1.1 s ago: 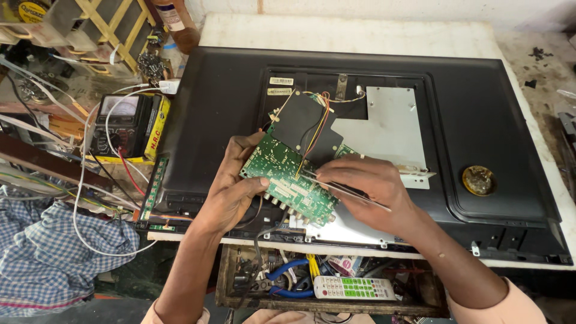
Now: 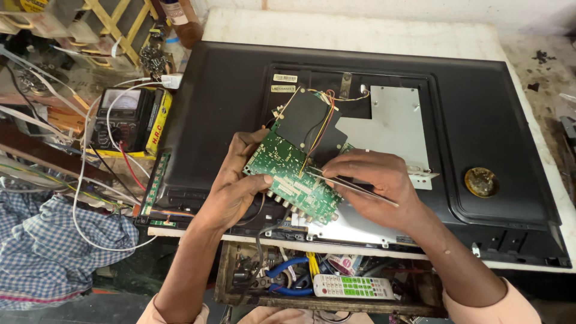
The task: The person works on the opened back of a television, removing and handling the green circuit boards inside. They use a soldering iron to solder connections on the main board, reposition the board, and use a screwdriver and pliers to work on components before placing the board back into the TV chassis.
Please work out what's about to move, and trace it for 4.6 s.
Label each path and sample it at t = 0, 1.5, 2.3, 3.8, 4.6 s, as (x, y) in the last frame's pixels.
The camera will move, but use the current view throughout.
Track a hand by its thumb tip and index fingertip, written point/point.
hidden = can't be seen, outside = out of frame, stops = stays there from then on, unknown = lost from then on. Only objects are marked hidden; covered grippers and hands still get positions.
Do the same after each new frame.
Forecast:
green TV circuit board: (299, 160) (296, 159) (303, 158) (376, 107) (378, 108)
metal tweezers: (353, 187) (324, 193) (443, 194) hidden hidden
left hand: (268, 180)/(267, 134) (266, 179)/(265, 136) (275, 183)/(267, 118) (420, 72)/(383, 70) (417, 56)/(389, 70)
right hand: (335, 187)/(328, 171) (307, 192)/(290, 175) (387, 184)/(388, 177) outside (495, 172)/(505, 165)

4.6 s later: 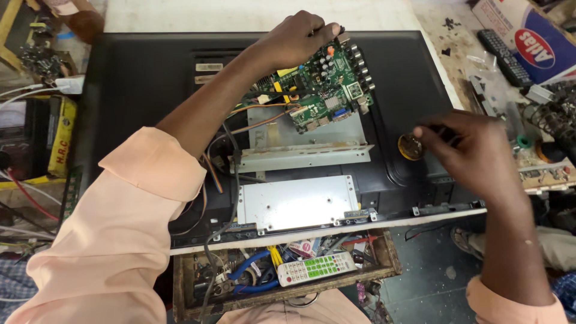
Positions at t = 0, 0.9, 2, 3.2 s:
green TV circuit board: (311, 86) (320, 98) (295, 65) (318, 95)
left hand: (338, 29)/(315, 46) (362, 54)/(333, 63) outside/(338, 33) (350, 45)/(320, 63)
right hand: (419, 134)/(426, 126) (383, 108)/(379, 98) (340, 83)/(330, 77) (385, 90)/(380, 100)

